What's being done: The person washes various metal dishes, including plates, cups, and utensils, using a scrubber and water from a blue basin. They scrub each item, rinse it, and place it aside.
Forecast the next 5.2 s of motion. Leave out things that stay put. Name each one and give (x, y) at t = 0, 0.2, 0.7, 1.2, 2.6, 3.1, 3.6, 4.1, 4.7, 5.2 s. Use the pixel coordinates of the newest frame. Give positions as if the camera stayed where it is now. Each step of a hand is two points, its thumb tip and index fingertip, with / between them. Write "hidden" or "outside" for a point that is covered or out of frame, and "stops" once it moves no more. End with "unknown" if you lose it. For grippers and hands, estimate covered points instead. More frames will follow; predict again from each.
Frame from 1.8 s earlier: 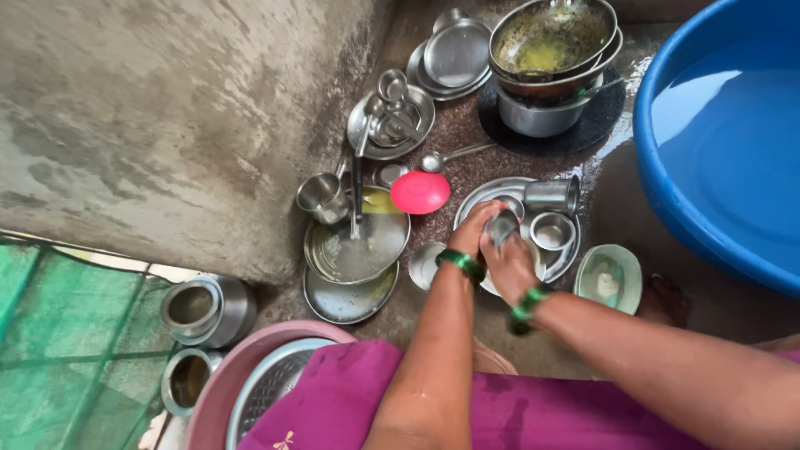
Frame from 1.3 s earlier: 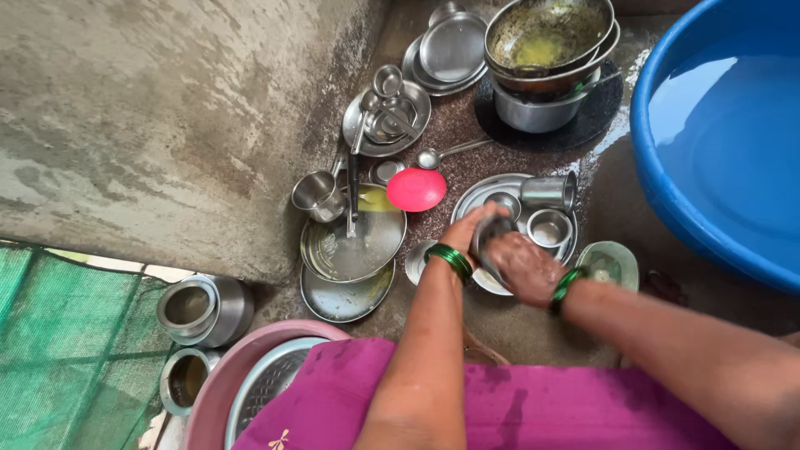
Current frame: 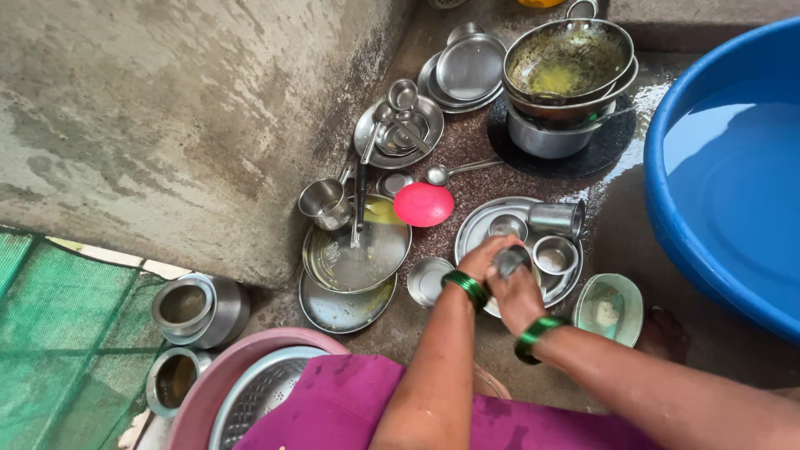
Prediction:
small steel bowl: (510, 261) (510, 269) (500, 268) (509, 257) (469, 268) (397, 224) (493, 229) (519, 274) stops
grey scrubbing pad: (499, 292) (500, 294) (495, 293) hidden (531, 249) (629, 123) (497, 262) (540, 234) (513, 203) hidden
round steel tiffin container: (429, 281) (429, 281) (429, 281) (429, 281) (429, 281) (429, 281) (429, 281) (440, 274) (513, 228) (514, 231)
left hand: (508, 231)/(518, 237) (506, 232)/(516, 241) (510, 240)/(520, 248) (508, 226)/(516, 232) (460, 243)/(468, 251) (367, 226)/(377, 225) (492, 215)/(503, 223) (464, 300)/(455, 292) (485, 196)/(502, 209) (462, 201)/(488, 215)
right hand: (507, 278)/(508, 282) (506, 301)/(491, 279) (498, 305)/(486, 278) (508, 272)/(508, 270) (531, 230)/(541, 244) (672, 89)/(651, 97) (494, 266)/(491, 245) (532, 232)/(539, 232) (506, 258)/(498, 228) (519, 201)/(534, 191)

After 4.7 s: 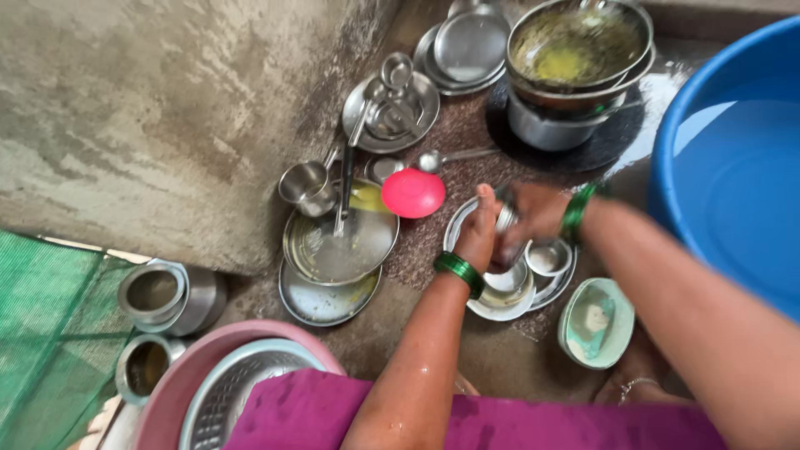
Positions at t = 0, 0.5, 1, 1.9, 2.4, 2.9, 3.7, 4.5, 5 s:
grey scrubbing pad: (506, 198) hidden hidden (596, 259) hidden hidden hidden hidden (528, 263)
round steel tiffin container: (504, 225) (505, 227) (488, 241) (514, 236) (538, 236) (537, 262) stops
pink plastic lid: (412, 194) (412, 194) (412, 194) (412, 194) (412, 194) (412, 194) (425, 184) (490, 266) (459, 246)
left hand: (478, 189)/(496, 200) (453, 191)/(481, 205) (472, 200)/(503, 216) (499, 208)/(487, 227) (556, 256)/(558, 244) (466, 215)/(455, 207) (423, 178)/(417, 174) (484, 244)/(490, 221) (412, 220)/(448, 218)
right hand: (495, 256)/(489, 223) (514, 194)/(531, 182) (475, 244)/(482, 225) (580, 276)/(595, 248) (610, 298)/(607, 286) (602, 331)/(597, 325) (612, 290)/(618, 287) (499, 235)/(492, 196) (501, 234)/(497, 213)

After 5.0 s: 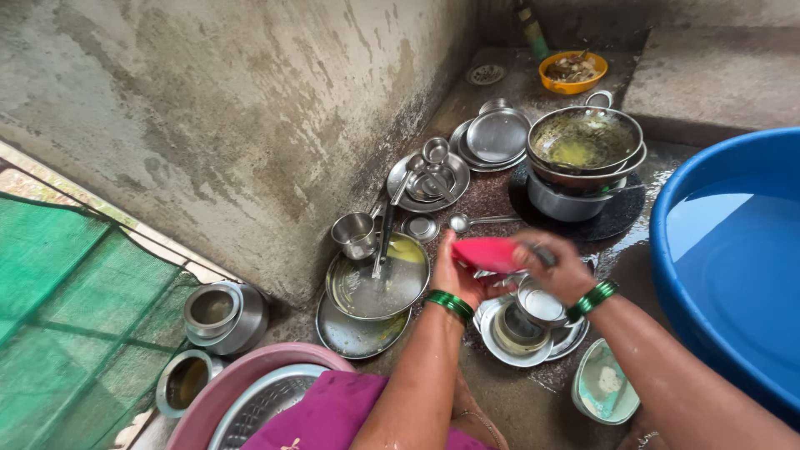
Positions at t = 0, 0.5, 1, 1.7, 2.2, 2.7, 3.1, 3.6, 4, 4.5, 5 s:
grey scrubbing pad: (544, 255) (496, 255) (501, 254) (583, 375) stops
pink plastic lid: (489, 254) (493, 281) (496, 264) (530, 246) (534, 241) (550, 227) (570, 218) (591, 218) (713, 220) (690, 231) (625, 202)
left hand: (449, 239)/(475, 243) (474, 239)/(487, 232) (481, 232)/(503, 234) (481, 226)/(492, 216) (489, 229)/(494, 226) (517, 235)/(516, 224) (520, 242)/(532, 229) (546, 233)/(548, 219) (555, 220)/(551, 200) (653, 247)/(647, 205) (568, 212)/(566, 202)
right hand: (519, 252)/(513, 241) (483, 282)/(489, 243) (495, 273)/(508, 238) (592, 320)/(592, 327) (661, 234)/(637, 234) (710, 258)/(679, 258) (690, 239)/(672, 239) (567, 230)/(556, 208) (728, 234)/(740, 216) (693, 222)/(682, 212) (722, 257)/(691, 253)

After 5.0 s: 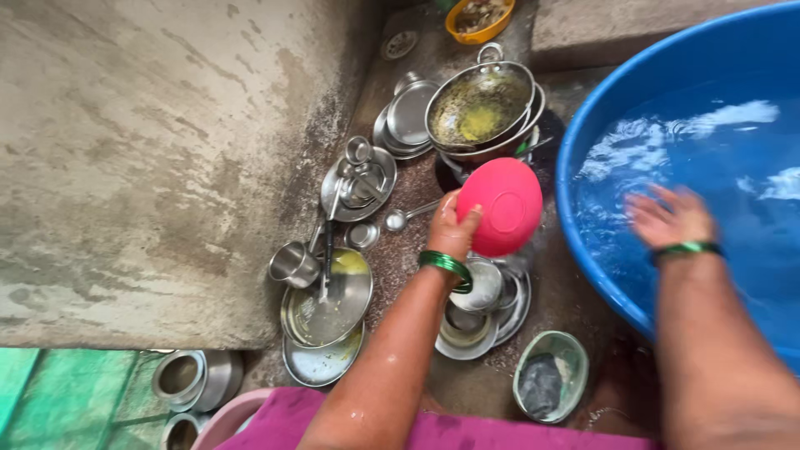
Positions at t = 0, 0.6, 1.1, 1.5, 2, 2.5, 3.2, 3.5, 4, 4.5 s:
round steel tiffin container: (478, 285) (478, 285) (478, 285) (478, 285) (469, 276) (477, 248) (468, 233) (448, 242) (459, 241) (468, 232)
pink plastic lid: (500, 206) (477, 228) (244, 420) hidden hidden hidden hidden hidden hidden hidden
left hand: (480, 207)/(477, 194) (460, 215)/(459, 210) (238, 406)/(232, 398) (406, 295)/(401, 272) (471, 279)/(473, 276) (456, 223)/(470, 235) (446, 220)/(464, 240) (428, 214)/(456, 235) (438, 222)/(460, 233) (410, 211)/(452, 214)
right hand: (678, 190)/(647, 191) (515, 189)/(510, 177) (548, 228)/(542, 196) (546, 219)/(578, 173) (672, 232)/(649, 230) (692, 223)/(666, 213) (463, 269)/(464, 230) (453, 274)/(451, 221) (458, 275)/(458, 218) (508, 233)/(504, 206)

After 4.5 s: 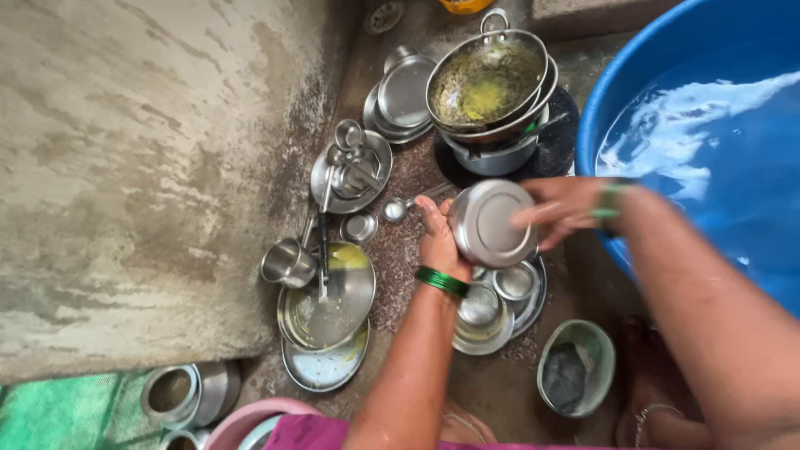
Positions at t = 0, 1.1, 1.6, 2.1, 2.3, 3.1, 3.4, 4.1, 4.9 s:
round steel tiffin container: (494, 224) (578, 155) (660, 180) (658, 128) stops
short steel cup: (515, 280) (515, 280) (512, 283) (541, 248) (509, 235) (480, 239) (479, 245) (728, 125) (728, 125)
tall steel tumbler: (518, 243) (518, 243) (518, 243) (518, 243) (518, 243) (518, 243) (518, 243) (526, 240) (538, 245)
left hand: (424, 202)/(470, 202) (479, 228)/(478, 217) (506, 303)/(510, 303) (519, 231)/(520, 231) (487, 224)/(498, 225) (469, 214)/(476, 221) (462, 225)/(481, 240) (523, 267)/(512, 252) (528, 222)/(519, 212)
right hand: (535, 221)/(525, 190) (617, 139)/(598, 135) (669, 194)/(675, 189) (619, 190)/(594, 199) (735, 198)/(708, 196) (484, 265)/(476, 247) (501, 245)/(497, 242) (669, 190)/(639, 190) (641, 178)/(614, 183)

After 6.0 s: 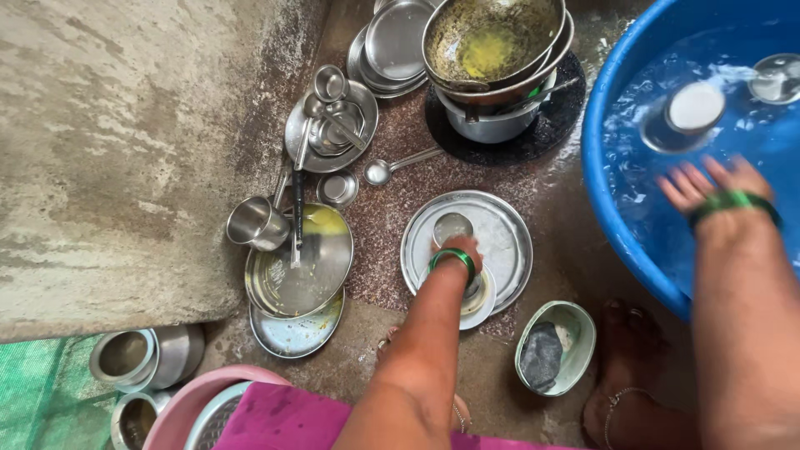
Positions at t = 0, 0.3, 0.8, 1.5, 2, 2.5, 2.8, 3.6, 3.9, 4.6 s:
small steel bowl: (470, 285) (470, 285) (468, 269) (466, 254) (492, 207) (521, 213) (580, 126) (685, 118) stops
small steel bowl: (452, 230) (502, 207) (518, 198) (730, 89) stops
translucent beige plastic bowl: (474, 292) (474, 292) (474, 292) (474, 292) (474, 292) (474, 292) (511, 304) (567, 243) (575, 237) (412, 251)
left hand: (475, 248)/(474, 239) (488, 209)/(492, 195) (514, 226)/(525, 220) (477, 273)/(472, 266) (495, 238)/(491, 231) (502, 196)/(509, 197) (512, 265)/(507, 246) (515, 246)/(512, 226) (493, 243)/(516, 234) (494, 263)/(492, 247)
right hand: (721, 144)/(689, 147) (626, 148)/(601, 159) (649, 152)/(618, 175) (718, 163)/(685, 165) (702, 156)/(680, 155) (551, 182)/(541, 181) (629, 146)/(617, 129) (723, 156)/(690, 163) (620, 174)/(592, 183) (485, 219)/(474, 202)

